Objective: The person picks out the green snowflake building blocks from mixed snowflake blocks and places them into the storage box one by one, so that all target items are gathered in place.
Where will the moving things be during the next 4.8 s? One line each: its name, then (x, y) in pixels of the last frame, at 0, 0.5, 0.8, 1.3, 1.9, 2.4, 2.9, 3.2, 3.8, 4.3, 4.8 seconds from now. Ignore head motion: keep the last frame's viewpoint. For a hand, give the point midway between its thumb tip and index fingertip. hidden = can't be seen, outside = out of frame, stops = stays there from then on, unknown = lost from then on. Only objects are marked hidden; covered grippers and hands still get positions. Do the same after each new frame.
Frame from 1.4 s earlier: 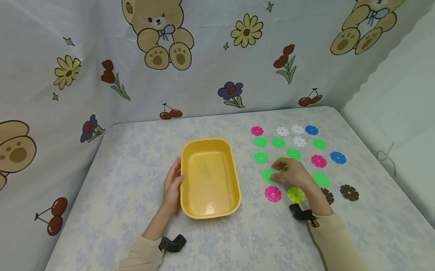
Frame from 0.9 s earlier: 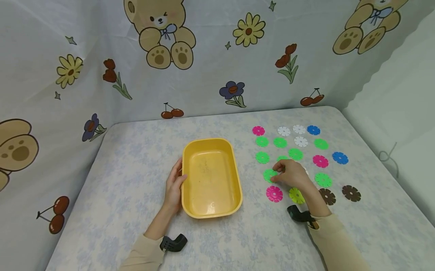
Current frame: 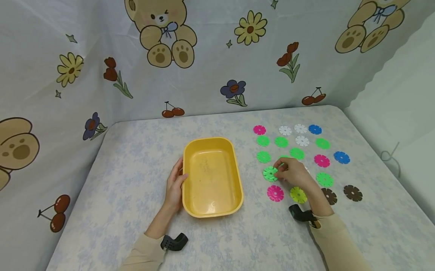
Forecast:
green snowflake block: (271, 174) (259, 153) (234, 147) (209, 153) (202, 158) (201, 159) stops
right hand: (277, 172) (266, 152) (241, 145) (216, 151) (208, 157) (207, 158) (207, 158) (210, 154) (265, 142) (270, 151) (268, 157)

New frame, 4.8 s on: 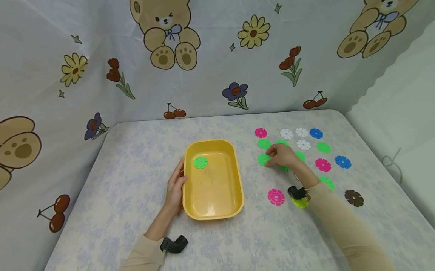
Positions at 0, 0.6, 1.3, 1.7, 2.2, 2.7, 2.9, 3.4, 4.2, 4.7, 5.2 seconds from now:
green snowflake block: (264, 160) (265, 159) (248, 144) (221, 152) (203, 172) (202, 175) stops
right hand: (269, 160) (272, 157) (256, 144) (229, 152) (210, 169) (207, 173) (207, 174) (207, 175) (208, 175) (215, 162) (278, 145)

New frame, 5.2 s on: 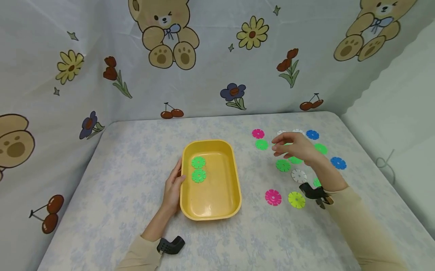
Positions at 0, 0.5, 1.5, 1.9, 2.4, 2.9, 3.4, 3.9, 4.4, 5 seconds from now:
green snowflake block: (283, 166) (283, 166) (283, 165) (283, 165) (278, 158) (251, 156) (218, 163) (200, 180) (200, 189) (200, 190)
right hand: (275, 146) (292, 157) (288, 166) (290, 163) (285, 156) (259, 153) (226, 162) (207, 178) (206, 186) (206, 188)

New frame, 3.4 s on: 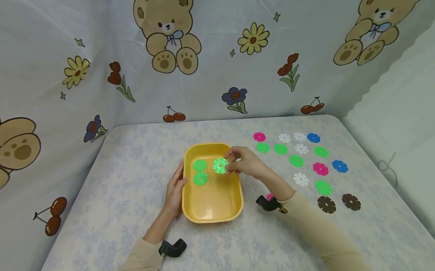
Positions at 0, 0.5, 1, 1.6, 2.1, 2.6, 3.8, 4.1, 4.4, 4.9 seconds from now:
green snowflake block: (220, 166) (202, 183) (202, 191) stops
right hand: (228, 164) (209, 180) (207, 189) (207, 191) (208, 192) (208, 191) (269, 136) (269, 141) (268, 147) (270, 147)

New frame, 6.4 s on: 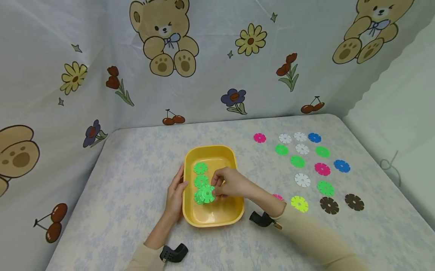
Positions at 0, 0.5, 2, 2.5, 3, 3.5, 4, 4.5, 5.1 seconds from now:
green snowflake block: (207, 194) (205, 211) (202, 213) stops
right hand: (217, 192) (211, 208) (209, 211) (209, 203) (251, 162) (283, 136) (287, 144) (286, 150) (287, 148)

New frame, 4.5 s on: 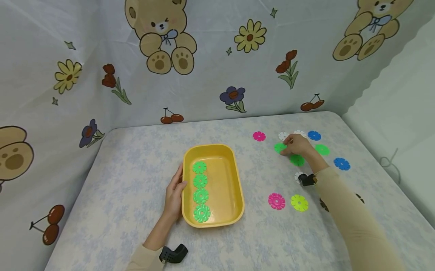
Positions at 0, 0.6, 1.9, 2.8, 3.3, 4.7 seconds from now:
green snowflake block: (281, 148) (279, 148) (221, 184) (217, 208) stops
right hand: (286, 149) (286, 146) (226, 180) (220, 204) (222, 204) (222, 190)

